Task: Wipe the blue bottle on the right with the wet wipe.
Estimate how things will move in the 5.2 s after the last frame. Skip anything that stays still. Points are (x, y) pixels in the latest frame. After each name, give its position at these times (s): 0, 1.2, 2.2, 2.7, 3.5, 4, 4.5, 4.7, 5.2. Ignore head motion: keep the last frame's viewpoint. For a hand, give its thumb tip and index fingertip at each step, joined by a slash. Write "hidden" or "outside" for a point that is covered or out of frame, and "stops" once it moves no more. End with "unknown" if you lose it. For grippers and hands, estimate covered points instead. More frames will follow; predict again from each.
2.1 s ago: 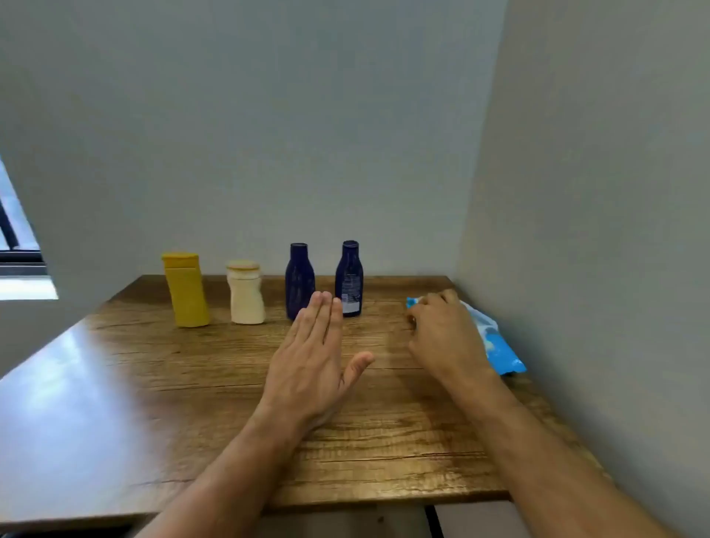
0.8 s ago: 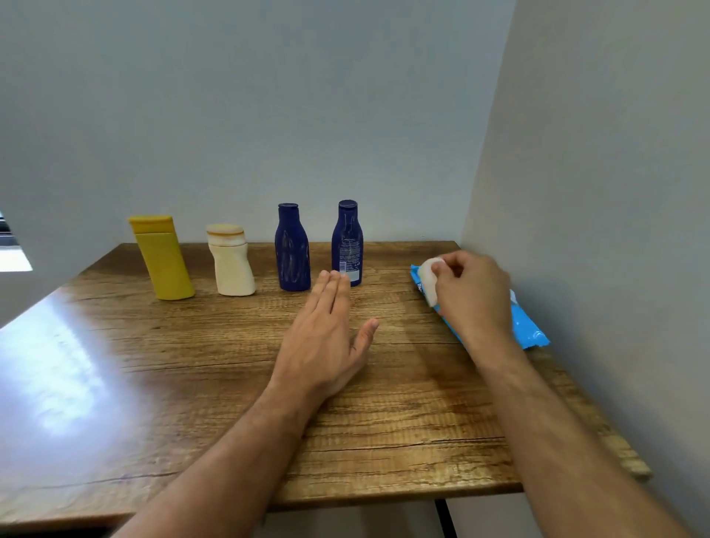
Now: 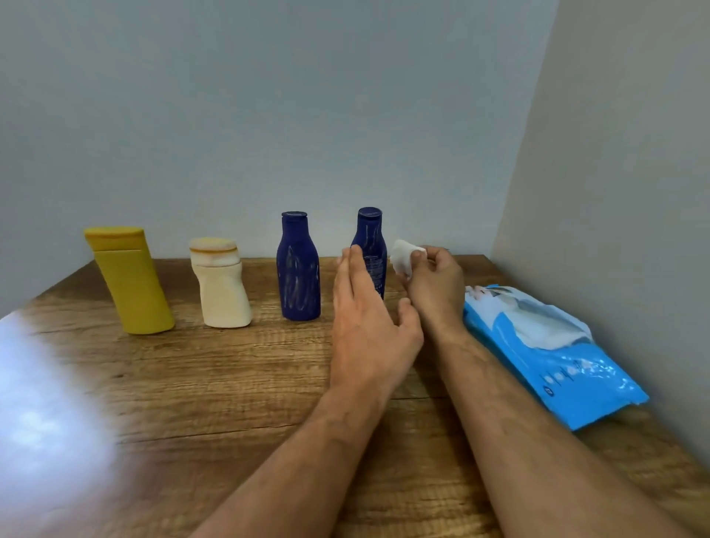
dark blue lotion bottle: (371, 253) (365, 272) (240, 327) (234, 348) (254, 363) (253, 348) (237, 333) (224, 326) (240, 326)
white wet wipe: (405, 256) (391, 273) (311, 291) (295, 304) (254, 313) (257, 310) (252, 323) (247, 338) (258, 334)
left hand: (406, 295)/(353, 237) (385, 315)/(364, 253) (283, 342)/(257, 312) (156, 308)/(233, 319) (224, 320)/(257, 308) (212, 306)/(257, 296) (201, 295)/(251, 292) (190, 294)/(241, 288) (214, 298)/(258, 294)
right hand: (422, 246)/(417, 246) (403, 256)/(393, 254) (331, 272)/(324, 269) (315, 281)/(313, 280) (265, 316)/(235, 294) (267, 316)/(238, 287) (265, 330)/(239, 299) (251, 351)/(224, 325) (254, 342)/(238, 320)

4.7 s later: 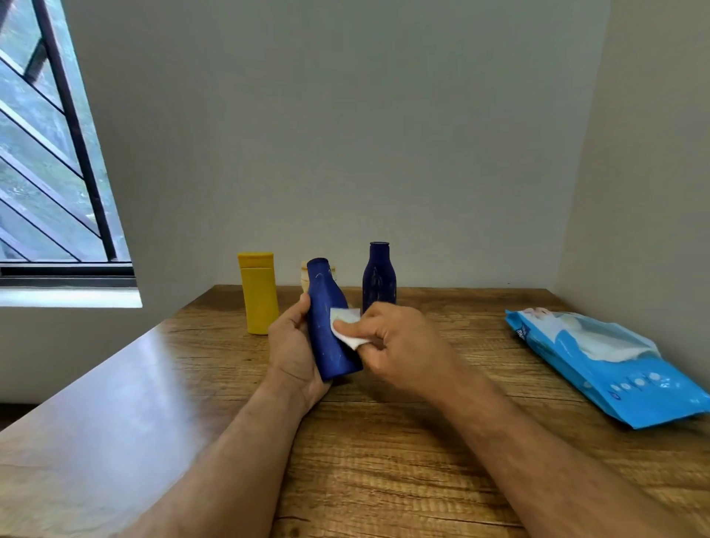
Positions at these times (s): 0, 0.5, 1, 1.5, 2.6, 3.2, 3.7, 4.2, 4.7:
dark blue lotion bottle: (330, 321) (341, 321) (354, 331) (342, 321) (339, 324) (347, 325) (355, 336) stops
white wet wipe: (348, 327) (356, 325) (366, 308) (355, 348) (346, 373) (353, 342) (367, 307) (380, 306) (390, 298)
left hand: (309, 295)/(341, 295) (324, 299)/(354, 299) (342, 303)/(366, 300) (329, 296)/(360, 298) (323, 295)/(353, 302) (335, 296)/(364, 301) (349, 298)/(372, 306) (346, 298)/(370, 307) (355, 302)/(377, 302)
right hand: (351, 337)/(332, 317) (355, 330)/(342, 314) (367, 309)/(357, 288) (352, 350)/(335, 333) (344, 378)/(331, 368) (350, 348)/(336, 332) (363, 308)/(355, 289) (372, 307)/(369, 291) (382, 297)/(380, 281)

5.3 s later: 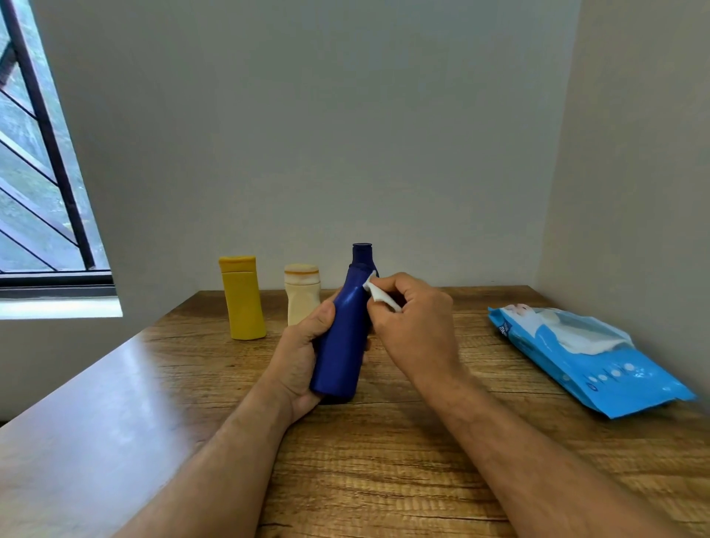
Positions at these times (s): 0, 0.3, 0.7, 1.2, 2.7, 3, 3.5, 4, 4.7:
dark blue lotion bottle: (344, 335) (344, 338) (337, 328) (338, 331) (337, 313) (332, 311) (335, 315) (340, 317) (346, 325)
white wet wipe: (380, 294) (368, 298) (369, 307) (363, 312) (366, 303) (353, 334) (348, 338) (348, 340) (358, 333)
left hand: (338, 304)/(360, 303) (340, 305)/(358, 309) (329, 297)/(353, 302) (344, 306)/(354, 281) (314, 286)/(338, 274) (310, 291)/(329, 271) (316, 297)/(344, 294) (323, 300)/(349, 300) (329, 301)/(357, 300)
right hand: (368, 294)/(369, 282) (365, 300)/(360, 282) (361, 311)/(354, 295) (354, 318)/(342, 296) (362, 305)/(350, 282) (345, 337)/(330, 321) (338, 339)/(326, 323) (338, 342)/(323, 326) (351, 340)/(331, 319)

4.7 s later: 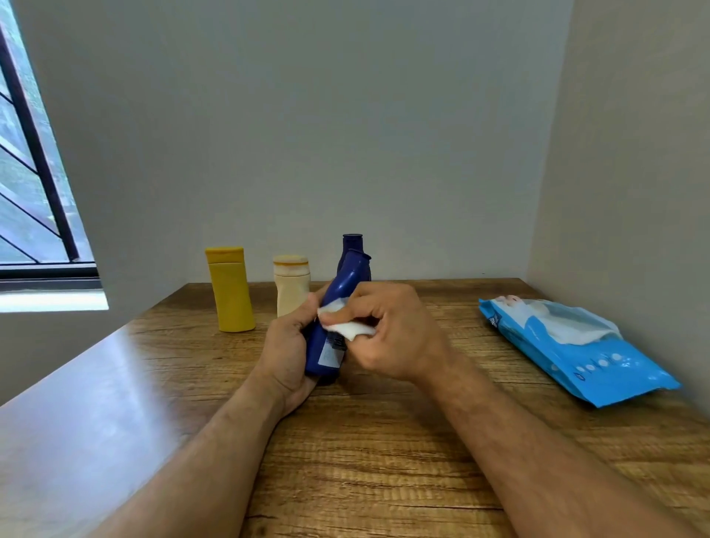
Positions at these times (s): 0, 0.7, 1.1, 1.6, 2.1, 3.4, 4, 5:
dark blue lotion bottle: (335, 316) (336, 319) (333, 310) (339, 313) (338, 302) (339, 320) (328, 334) (310, 303)
white wet wipe: (346, 324) (355, 289) (372, 287) (381, 281) (374, 283) (378, 282) (368, 289) (340, 323)
left hand: (317, 292)/(346, 291) (330, 296)/(353, 291) (327, 289)/(347, 290) (333, 295)/(353, 283) (354, 309)/(334, 259) (330, 295)/(353, 291) (348, 325)/(356, 291) (293, 285)/(322, 281)
right hand: (339, 331)/(319, 310) (354, 291)/(340, 261) (366, 285)/(359, 259) (370, 278)/(367, 264) (368, 281)/(362, 264) (370, 270)/(366, 265) (357, 278)/(356, 269) (328, 327)/(324, 320)

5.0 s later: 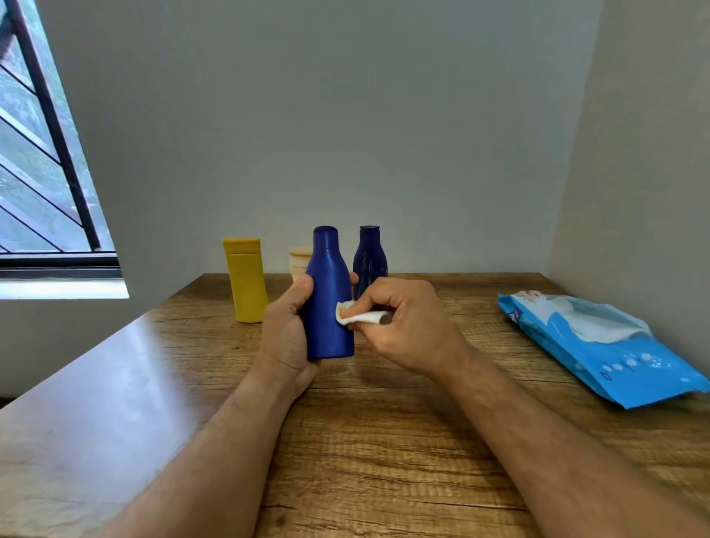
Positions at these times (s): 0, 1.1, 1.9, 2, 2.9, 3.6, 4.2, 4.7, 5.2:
dark blue lotion bottle: (327, 295) (343, 317) (340, 304) (340, 303) (339, 302) (329, 294) (337, 296) (333, 291) (340, 294)
white wet wipe: (358, 316) (379, 299) (377, 286) (376, 281) (375, 285) (379, 284) (382, 270) stops
left hand: (311, 277)/(340, 273) (354, 315)/(356, 275) (362, 314)/(360, 280) (361, 314)/(360, 281) (353, 314)/(354, 282) (350, 302)/(334, 260) (359, 302)/(339, 255) (363, 297)/(323, 273) (362, 291)/(352, 265)
right hand: (346, 320)/(342, 313) (363, 290)/(362, 286) (373, 281)/(361, 270) (374, 278)/(361, 264) (368, 279)/(356, 267) (373, 284)/(363, 269) (384, 269)/(378, 249) (377, 278)/(369, 259) (384, 269)/(370, 253)

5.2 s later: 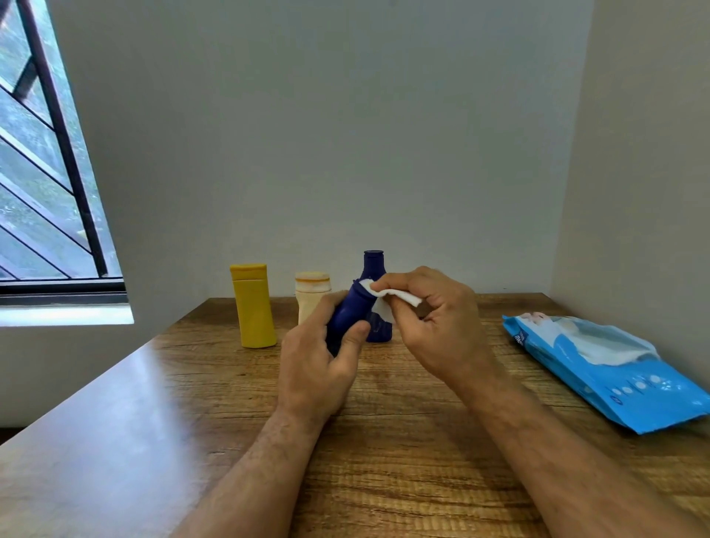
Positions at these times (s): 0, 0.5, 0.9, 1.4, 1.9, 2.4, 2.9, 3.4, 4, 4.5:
dark blue lotion bottle: (347, 321) (347, 329) (344, 325) (347, 327) (352, 336) (358, 325) (353, 318) (352, 311) (340, 321) (341, 321)
white wet wipe: (389, 301) (385, 301) (380, 317) (383, 315) (387, 314) (402, 307) (394, 325) (390, 322) (383, 326) (387, 322)
left hand: (369, 317)/(358, 291) (372, 332)/(343, 311) (357, 313)/(352, 297) (400, 344)/(338, 292) (407, 343)/(345, 294) (356, 306)/(335, 288) (356, 327)/(366, 292) (389, 321)/(356, 298) (344, 341)/(337, 304) (346, 339)/(339, 303)
right hand: (390, 295)/(376, 279) (390, 287)/(380, 280) (378, 302)/(370, 301) (374, 300)/(369, 298) (377, 293)/(373, 296) (396, 305)/(392, 295) (384, 311)/(368, 285) (379, 308)/(373, 286) (372, 315)/(365, 304) (375, 311)/(368, 296)

